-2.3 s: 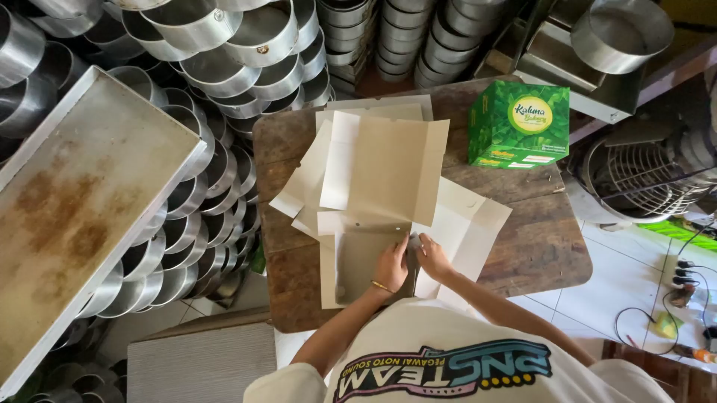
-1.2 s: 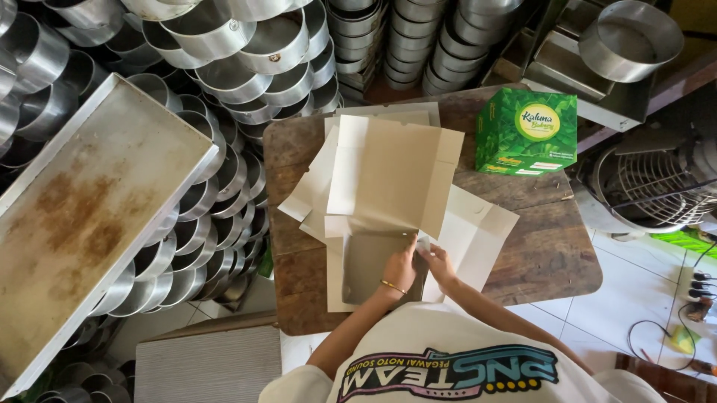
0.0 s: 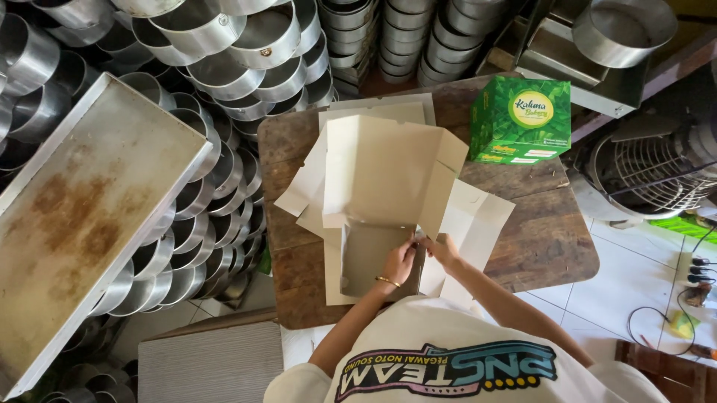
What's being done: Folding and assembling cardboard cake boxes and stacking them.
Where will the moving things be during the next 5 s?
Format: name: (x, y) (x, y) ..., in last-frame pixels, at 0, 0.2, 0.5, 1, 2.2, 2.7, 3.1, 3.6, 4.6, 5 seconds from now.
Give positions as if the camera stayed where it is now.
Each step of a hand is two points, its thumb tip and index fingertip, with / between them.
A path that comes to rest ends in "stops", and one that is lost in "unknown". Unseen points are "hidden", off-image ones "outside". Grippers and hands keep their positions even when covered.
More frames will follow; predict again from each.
green cardboard cake box: (385, 208) (388, 203) (387, 204) (395, 202) (429, 204) (458, 214) (437, 204) (427, 233) (422, 237) (418, 233)
left hand: (414, 247)/(416, 238) (416, 251)/(415, 230) (416, 249)/(417, 230) (416, 248)/(418, 229) (386, 231)/(363, 211) (409, 247)/(402, 225) (383, 249)/(384, 231) (378, 243)/(374, 245) stops
right hand: (419, 239)/(422, 247) (421, 238)/(419, 245) (423, 237)/(420, 243) (421, 235)/(417, 239) (433, 235)/(440, 233) (410, 213)/(413, 212) (403, 212)/(407, 212) (391, 246)/(394, 243) (386, 243)/(389, 242) (383, 244)/(387, 254)

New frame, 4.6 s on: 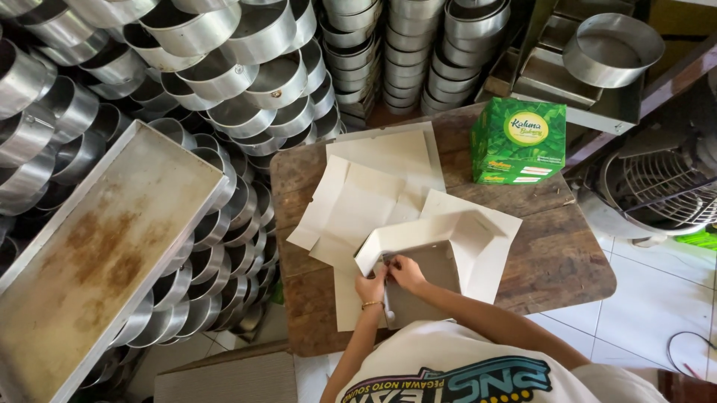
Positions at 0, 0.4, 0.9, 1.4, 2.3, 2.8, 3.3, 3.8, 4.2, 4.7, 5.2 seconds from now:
green cardboard cake box: (423, 257) (419, 253) (425, 251) (427, 241) (430, 244) (434, 253) (403, 243) (410, 239) (395, 249) stops
left hand: (385, 263)/(374, 263) (382, 266)/(376, 267) (362, 242)/(359, 230) (364, 245)/(363, 238) (383, 250)/(384, 245) (386, 251)/(379, 255) (350, 234)/(347, 241) (379, 247)/(358, 228) (411, 264)/(418, 248) (394, 251)/(396, 241) (417, 254)/(418, 246)
right hand: (389, 265)/(392, 265) (386, 267)/(391, 276) (383, 255)/(392, 251) (394, 226)/(395, 206) (393, 261)/(395, 256) (403, 255)/(400, 247) (453, 243)/(470, 239) (452, 243)/(448, 230) (438, 265)/(430, 248) (444, 245)/(439, 230) (436, 247)/(434, 237)

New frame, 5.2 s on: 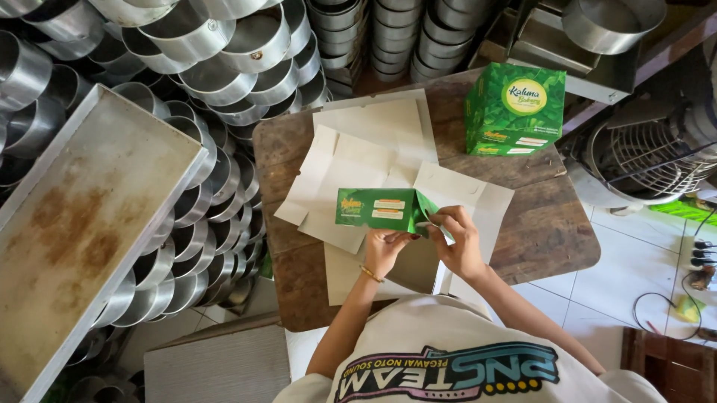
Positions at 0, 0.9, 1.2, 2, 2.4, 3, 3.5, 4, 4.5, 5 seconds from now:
green cardboard cake box: (394, 226) (394, 230) (402, 225) (406, 225) (404, 227) (408, 202) (401, 242) (403, 242) (410, 239) (563, 71)
cream cardboard cake box blank: (383, 179) (383, 179) (383, 179) (383, 179) (383, 179) (383, 179) (383, 179) (383, 179) (383, 179) (398, 221)
left hand: (412, 234)/(414, 225) (427, 233)/(423, 218) (391, 298)/(384, 305) (372, 319)/(370, 324) (361, 306)/(366, 298) (358, 206)/(356, 188) (365, 227)/(370, 226) (374, 245)/(365, 251) (385, 258)/(372, 249) (392, 275)/(383, 297)
right hand: (433, 227)/(431, 217) (433, 241)/(442, 217) (442, 214)/(451, 199) (438, 222)/(442, 195) (440, 224)/(439, 201) (449, 207)/(443, 203) (454, 236)/(434, 215) (431, 263)/(441, 238) (440, 263)/(446, 238) (597, 104)/(599, 94)

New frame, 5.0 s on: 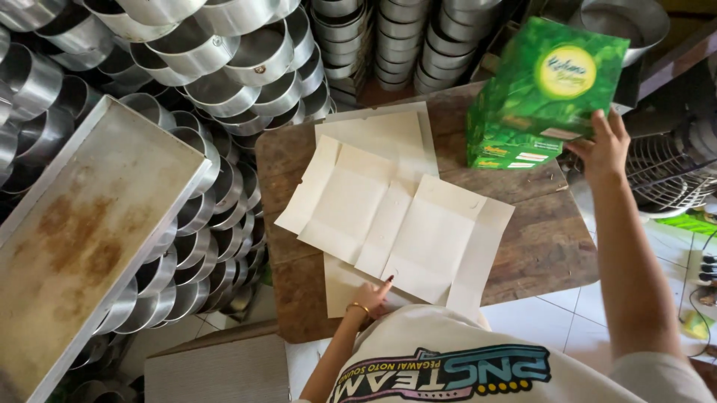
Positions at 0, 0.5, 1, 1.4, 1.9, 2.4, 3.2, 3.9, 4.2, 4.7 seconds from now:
cream cardboard cake box blank: (390, 224) (384, 211) (378, 189) (378, 186) (390, 192) (391, 193) (391, 191) (389, 198) (396, 199) (407, 209)
left hand: (390, 281)/(381, 303) (379, 263)/(381, 263) (381, 249)/(376, 253) (367, 255)/(379, 266) (390, 267)/(389, 277) (392, 274)/(393, 277) (381, 267)/(388, 268) (393, 275)/(383, 281) (378, 269)/(372, 276) (384, 272)/(378, 273)
right hand: (592, 114)/(595, 103) (465, 267)/(471, 215) (413, 261)/(408, 252) (408, 262)/(413, 261) (396, 276)/(403, 275) (399, 275)/(402, 274) (397, 270)/(398, 263) (395, 278)/(393, 272) (386, 271)/(388, 273) (386, 277)/(384, 272)

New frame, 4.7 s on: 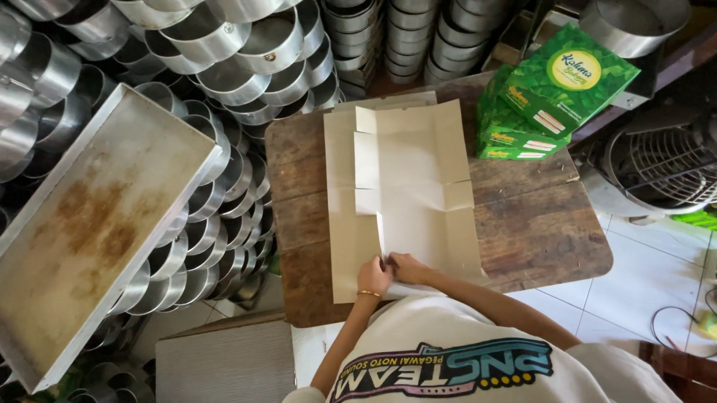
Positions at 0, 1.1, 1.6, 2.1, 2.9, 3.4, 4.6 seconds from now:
cream cardboard cake box blank: (412, 199) (414, 174) (399, 190) (377, 200) (382, 207) (380, 206) (371, 204)
left hand: (390, 263)/(383, 265) (418, 263)/(413, 252) (423, 287)/(418, 282) (425, 275)/(424, 275) (426, 271)/(414, 281) (421, 282)/(415, 290) (422, 277)/(415, 279)
right hand: (391, 269)/(390, 264) (447, 250)/(443, 250) (434, 259)/(436, 260) (430, 269)/(429, 271) (424, 279)/(427, 285) stops

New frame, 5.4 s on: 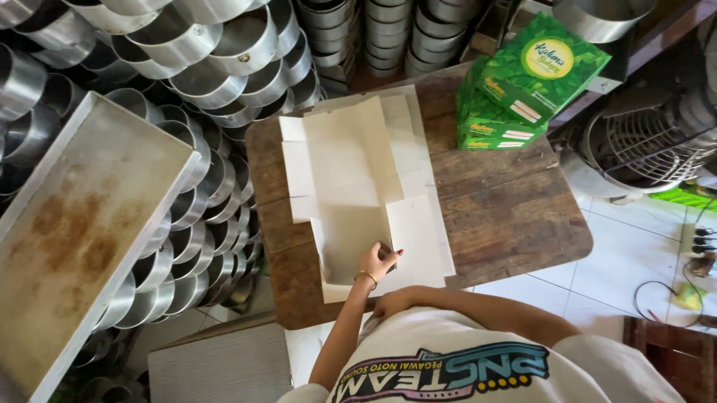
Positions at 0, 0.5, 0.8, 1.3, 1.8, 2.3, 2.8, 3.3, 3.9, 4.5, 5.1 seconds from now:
cream cardboard cake box blank: (346, 193) (356, 199) (356, 195) (361, 195) (365, 190) (382, 206) (378, 196) (383, 204) (383, 209) (378, 217) (375, 221)
left hand: (400, 256)/(388, 256) (420, 261)/(405, 258) (416, 259)/(403, 256) (421, 261)/(409, 255) (419, 254)/(408, 257) (411, 229)/(404, 242) (399, 197)/(399, 188) (413, 236)/(417, 226) (410, 244)/(411, 234) (414, 243)/(412, 235) (402, 232)/(412, 237)
right hand: (381, 326)/(382, 322) (381, 314)/(383, 313) (396, 323)/(395, 322) (385, 310)/(382, 310) (404, 298)/(399, 299) (417, 224)/(449, 212) (416, 223)/(421, 225) (422, 224)/(420, 226) (424, 228)/(418, 229) (416, 226)/(411, 228) (406, 235)/(409, 233)

